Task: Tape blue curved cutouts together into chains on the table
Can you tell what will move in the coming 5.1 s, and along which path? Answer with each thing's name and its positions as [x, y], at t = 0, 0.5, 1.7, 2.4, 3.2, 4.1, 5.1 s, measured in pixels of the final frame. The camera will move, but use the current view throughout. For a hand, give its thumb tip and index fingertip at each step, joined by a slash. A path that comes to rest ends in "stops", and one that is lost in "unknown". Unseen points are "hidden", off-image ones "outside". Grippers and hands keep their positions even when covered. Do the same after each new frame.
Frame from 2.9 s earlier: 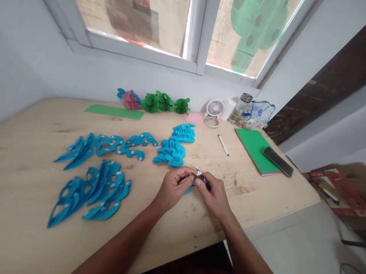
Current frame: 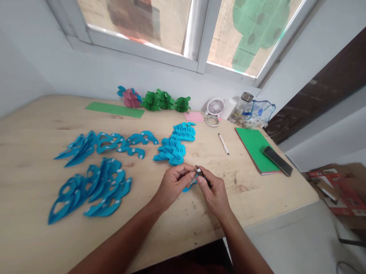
thin white tape roll: [192, 181] [192, 181] hidden hidden [191, 172] [193, 172] [190, 174]
right hand: [198, 178]/[193, 167] [199, 177]/[194, 166] [198, 178]/[196, 167] [197, 179]/[194, 168] [201, 175]/[201, 164] [202, 176]/[200, 166] [199, 179]/[197, 167]

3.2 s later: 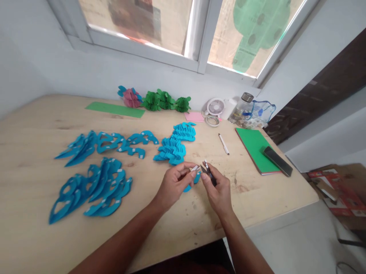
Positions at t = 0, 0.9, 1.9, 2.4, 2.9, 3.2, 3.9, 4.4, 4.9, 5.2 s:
black thread snips: [209, 173] [209, 173] [205, 175] [204, 175] [218, 174] [239, 177] [252, 180] [223, 169] [198, 168] [197, 170]
thin white tape roll: [192, 172] [193, 172] [190, 175] [189, 175] [196, 174] [208, 179] [232, 164] [230, 167] stops
left hand: [197, 172]/[198, 170] [198, 174]/[196, 170] [199, 176]/[198, 173] [200, 176]/[199, 173] [200, 178]/[200, 173] [213, 182]/[217, 178] [245, 175]/[246, 171] [200, 176]/[202, 176] [184, 169]/[185, 165] [186, 169]/[185, 168]
right hand: [202, 175]/[201, 164] [202, 176]/[200, 166] [199, 179]/[197, 167] [199, 179]/[195, 168] [212, 177]/[211, 166] [234, 179]/[233, 169] [248, 183]/[247, 172] [218, 171]/[216, 164] [197, 161]/[187, 164] [195, 164]/[187, 171]

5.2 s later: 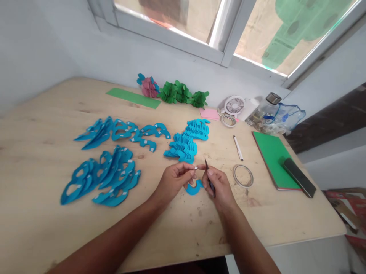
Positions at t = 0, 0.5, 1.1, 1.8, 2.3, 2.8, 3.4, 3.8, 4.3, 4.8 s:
black thread snips: [209, 176] [204, 178] [210, 175] [209, 173] [213, 170] [217, 171] [219, 171] [224, 171] [215, 172] [211, 173]
blue curved paper cutout: [194, 189] [194, 189] [194, 189] [194, 189] [202, 185] [204, 191] [206, 193] [199, 183] [194, 173] [197, 175]
left hand: [197, 172]/[196, 171] [195, 174]/[193, 174] [199, 179]/[197, 184] [198, 180]/[201, 183] [198, 186]/[199, 185] [198, 186]/[201, 191] [197, 191]/[202, 193] [196, 182]/[201, 181] [195, 173]/[193, 169] [197, 176]/[196, 171]
right hand: [207, 170]/[197, 174] [198, 182]/[194, 171] [203, 179]/[200, 167] [204, 179]/[200, 166] [207, 174]/[205, 164] [210, 173]/[210, 161] [211, 172]/[212, 161] [214, 171]/[217, 160] [203, 176]/[204, 165] [200, 176]/[201, 165]

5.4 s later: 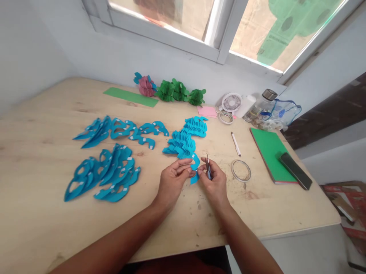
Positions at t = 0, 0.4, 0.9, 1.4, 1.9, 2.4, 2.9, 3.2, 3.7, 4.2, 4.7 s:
left hand: [195, 169]/[192, 162] [196, 168]/[193, 161] [197, 171]/[193, 159] [196, 172]/[191, 156] stops

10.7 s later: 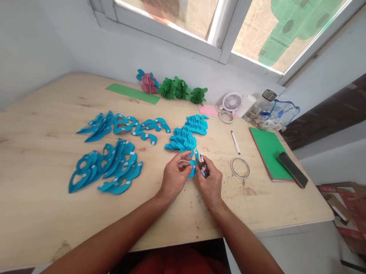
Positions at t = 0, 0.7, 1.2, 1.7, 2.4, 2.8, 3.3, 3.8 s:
black thread snips: [204, 166] [204, 166] [207, 163] [207, 163] [206, 162] [204, 165] [197, 169] [194, 170]
blue curved paper cutout: [193, 164] [194, 164] [195, 163] [196, 162] [191, 156] [189, 155] [190, 151] [186, 154]
left hand: [195, 167]/[192, 153] [195, 167]/[193, 153] [195, 166]/[192, 152] [196, 166]/[193, 153] [194, 162]/[190, 158] [190, 161]/[193, 157] [190, 157]/[192, 155] [189, 160]/[189, 162]
right hand: [198, 168]/[198, 157] [197, 167]/[198, 157] [199, 165]/[201, 156] [200, 166]/[203, 155] [200, 165]/[202, 155] [198, 169]/[199, 158] [194, 173]/[193, 162] [192, 176]/[189, 165]

